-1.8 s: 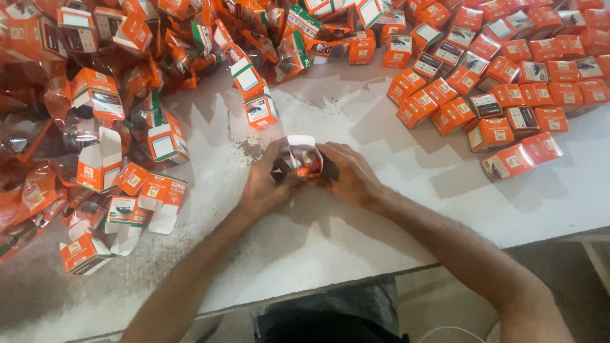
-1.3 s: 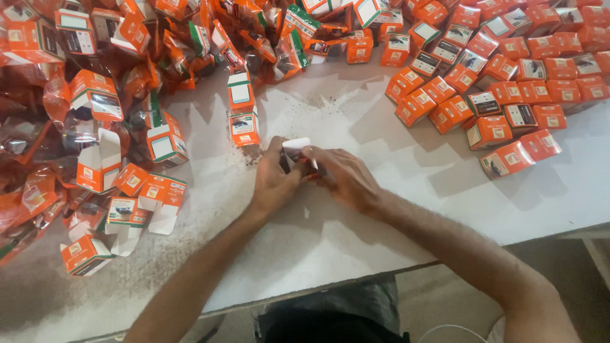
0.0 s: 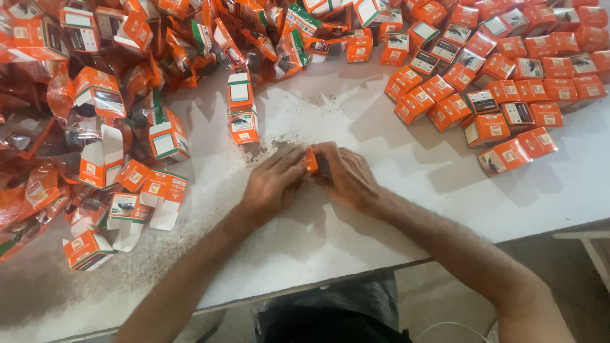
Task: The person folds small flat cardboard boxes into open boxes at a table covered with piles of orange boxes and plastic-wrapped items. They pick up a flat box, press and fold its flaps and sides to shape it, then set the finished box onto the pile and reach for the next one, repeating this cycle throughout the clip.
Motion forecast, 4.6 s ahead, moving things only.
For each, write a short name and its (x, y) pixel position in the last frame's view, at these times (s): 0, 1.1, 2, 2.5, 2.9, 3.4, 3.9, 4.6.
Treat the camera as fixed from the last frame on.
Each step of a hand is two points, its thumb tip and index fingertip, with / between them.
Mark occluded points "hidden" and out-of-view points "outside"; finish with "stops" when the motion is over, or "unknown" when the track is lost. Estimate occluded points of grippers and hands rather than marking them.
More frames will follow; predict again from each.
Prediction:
small orange cardboard box: (311, 162) (380, 49) stops
small orange cardboard box: (243, 127) (287, 172) (317, 163) (305, 164) (304, 162) (294, 159) (297, 162) (306, 165)
small orange cardboard box: (239, 90) (263, 104) (238, 107) stops
orange and green plastic packet: hidden (240, 68) (297, 163) (301, 164) (303, 161) hidden hidden hidden
left hand: (306, 175)/(300, 169) (247, 94)/(231, 72) (292, 161)/(276, 172) (308, 179)/(304, 154) (298, 159)/(292, 144) (293, 158)/(292, 149) (294, 158)/(298, 153) (302, 176)/(299, 166)
right hand: (312, 179)/(317, 148) (300, 190)/(293, 152) (307, 179)/(304, 152) (312, 178)/(304, 148) (309, 180)/(306, 148) (314, 181)/(299, 148) (310, 180)/(304, 160) (309, 180)/(313, 145)

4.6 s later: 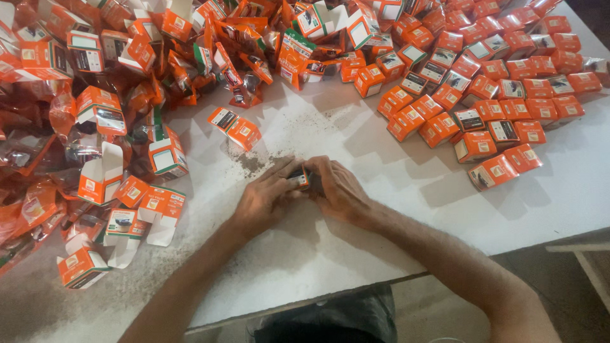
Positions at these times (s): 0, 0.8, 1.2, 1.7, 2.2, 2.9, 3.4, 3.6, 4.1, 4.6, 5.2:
small orange cardboard box: (303, 181) (364, 92) stops
small orange cardboard box: (234, 129) (291, 159) (300, 161) (302, 170) (300, 172) (294, 174) (294, 178) (297, 181) (306, 180) (297, 181) (357, 111)
small orange cardboard box: (167, 154) (167, 154) (167, 154) (167, 154) (167, 154) (167, 154) (167, 154) (167, 154) (167, 154) (167, 154) (309, 147)
orange and green plastic packet: (245, 92) (245, 92) (245, 85) (265, 167) (295, 174) (296, 177) hidden hidden hidden hidden hidden
left hand: (299, 192)/(296, 182) (292, 167)/(286, 149) (270, 101)/(258, 71) (279, 169)/(270, 169) (304, 189)/(297, 167) (294, 166)/(290, 164) (291, 170)/(290, 169) (290, 183)/(295, 167) (292, 183)/(295, 178) (294, 199)/(296, 187) (298, 183)/(305, 161)
right hand: (306, 196)/(310, 161) (306, 183)/(301, 142) (307, 178)/(307, 147) (305, 191)/(304, 166) (306, 197)/(302, 168) (304, 193)/(304, 164) (304, 197)/(300, 176) (307, 196)/(308, 175) (307, 194)/(312, 168) (302, 196)/(297, 164) (308, 173)/(300, 150)

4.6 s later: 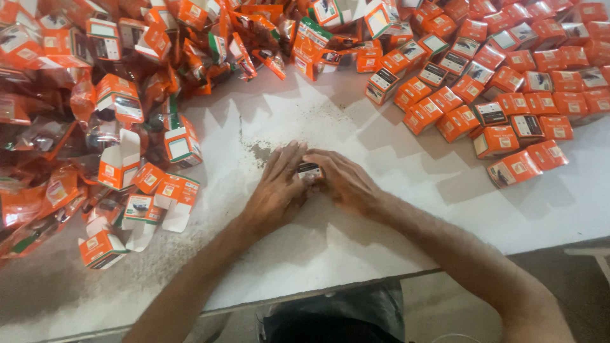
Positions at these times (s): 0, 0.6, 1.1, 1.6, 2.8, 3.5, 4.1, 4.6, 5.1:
small orange cardboard box: (310, 172) (372, 102) (372, 102) (372, 102) (372, 102) (372, 102) (372, 102) hidden hidden
small orange cardboard box: (182, 143) (323, 138) (314, 159) (318, 161) (308, 160) (314, 165) (316, 165) (365, 97) hidden
orange and green plastic packet: hidden (220, 72) (246, 65) (278, 156) hidden hidden hidden hidden hidden
left hand: (306, 191)/(309, 178) (310, 175)/(318, 153) (264, 96)/(262, 68) (281, 167)/(276, 143) (309, 160)/(313, 146) (305, 174)/(312, 154) (310, 187)/(311, 174) (297, 174)/(290, 150) (346, 85)/(338, 49)
right hand: (314, 187)/(310, 155) (321, 165)/(313, 141) (317, 181)/(318, 144) (317, 181)/(317, 159) (325, 181)/(315, 150) (325, 181)/(323, 156) (323, 184)/(326, 152) (357, 109)/(374, 80) (365, 100)/(377, 73)

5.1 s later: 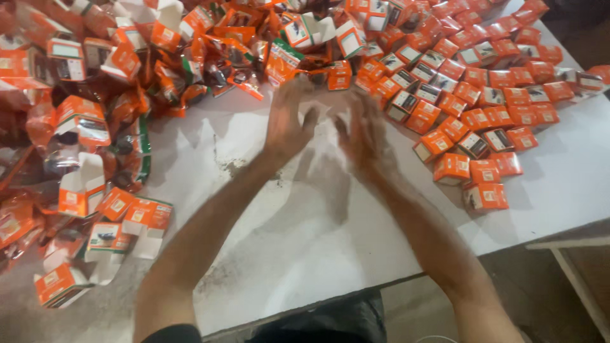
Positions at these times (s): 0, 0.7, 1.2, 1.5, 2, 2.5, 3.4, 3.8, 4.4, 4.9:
small orange cardboard box: (350, 38) (371, 60) (342, 85) (307, 123) (328, 128) (302, 179) (286, 181) (280, 181) (280, 184) (291, 184)
small orange cardboard box: hidden hidden hidden hidden (227, 136) (219, 164) stops
orange and green plastic packet: hidden hidden hidden hidden (292, 130) (302, 129) (285, 180) hidden hidden hidden
left hand: (319, 103)/(310, 69) (370, 90)/(392, 53) (342, 94)/(342, 64) (303, 132)/(305, 111) (234, 135)/(211, 105) (309, 146)/(309, 128) (285, 186)/(287, 176) (284, 177)/(281, 170) (275, 180)/(276, 166) (281, 196)/(281, 188)
right hand: (338, 117)/(349, 91) (363, 97)/(386, 59) (366, 110)/(380, 73) (302, 151)/(309, 103) (321, 141)/(330, 112) (310, 195)/(301, 170) (294, 201)/(288, 177) (294, 203)/(290, 170) (295, 203)/(289, 185) (294, 200)/(295, 173)

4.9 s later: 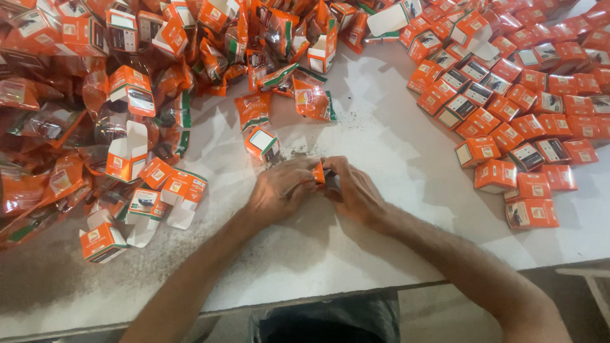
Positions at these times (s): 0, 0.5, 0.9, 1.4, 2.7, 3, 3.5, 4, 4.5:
small orange cardboard box: (322, 174) (309, 184) (374, 144) (422, 141) stops
small orange cardboard box: (184, 190) (184, 190) (188, 185) (313, 166) (319, 172) (313, 170) (311, 171) (316, 176) (315, 174)
small orange cardboard box: (262, 144) (278, 151) hidden hidden hidden hidden hidden hidden hidden
orange and green plastic packet: (254, 110) (254, 110) (254, 110) (253, 105) (313, 173) (311, 174) (310, 174) hidden hidden
left hand: (311, 185)/(312, 177) (292, 163)/(279, 134) (212, 184)/(178, 166) (275, 151)/(283, 117) (317, 172)/(318, 162) (315, 166)/(316, 161) (300, 165)/(306, 165) (311, 195)/(316, 170) (313, 196)/(312, 182)
right hand: (322, 191)/(327, 163) (313, 200)/(309, 164) (363, 147)/(370, 117) (316, 189)/(317, 150) (316, 193)/(318, 166) (316, 194)/(322, 158) (320, 193)/(319, 170) (323, 191)/(335, 162) (321, 187)/(323, 152)

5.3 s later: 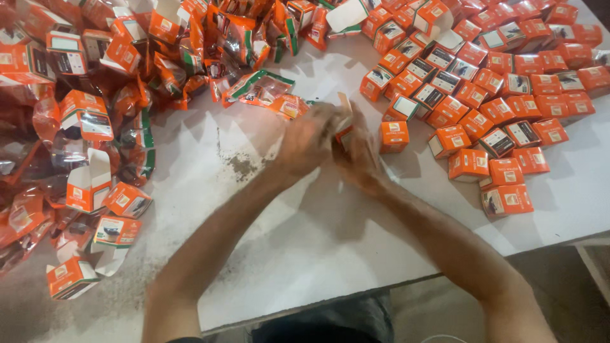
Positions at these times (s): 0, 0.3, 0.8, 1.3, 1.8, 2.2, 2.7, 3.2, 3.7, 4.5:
small orange cardboard box: (343, 119) (320, 130) (296, 162) (293, 163) (292, 166) (291, 169) (296, 170) (295, 171) (342, 80) (342, 80)
small orange cardboard box: (88, 187) (88, 187) (88, 187) (88, 187) (88, 187) (88, 187) (88, 187) (88, 187) (79, 171) (297, 163)
orange and green plastic packet: (291, 107) (286, 104) (250, 147) (288, 163) (292, 172) (290, 175) hidden hidden hidden hidden
orange and green plastic packet: (257, 88) (257, 88) (257, 88) (257, 88) (257, 88) (257, 88) (257, 88) (257, 88) (257, 88) (283, 97)
left hand: (336, 120)/(341, 108) (287, 125)/(290, 91) (252, 163)/(238, 138) (300, 176)/(296, 158) (293, 172)/(298, 157) (269, 160)/(287, 153) (293, 188)/(295, 164) (293, 193)/(296, 178) (110, 172)/(70, 157) (288, 105)/(282, 80)
right hand: (327, 140)/(351, 97) (316, 149)/(327, 115) (303, 182)/(299, 156) (301, 187)/(296, 162) (296, 188)/(305, 150) (301, 186)/(294, 162) (302, 184)/(311, 158) (293, 189)/(291, 155) (296, 165)/(298, 128) (300, 180)/(299, 142)

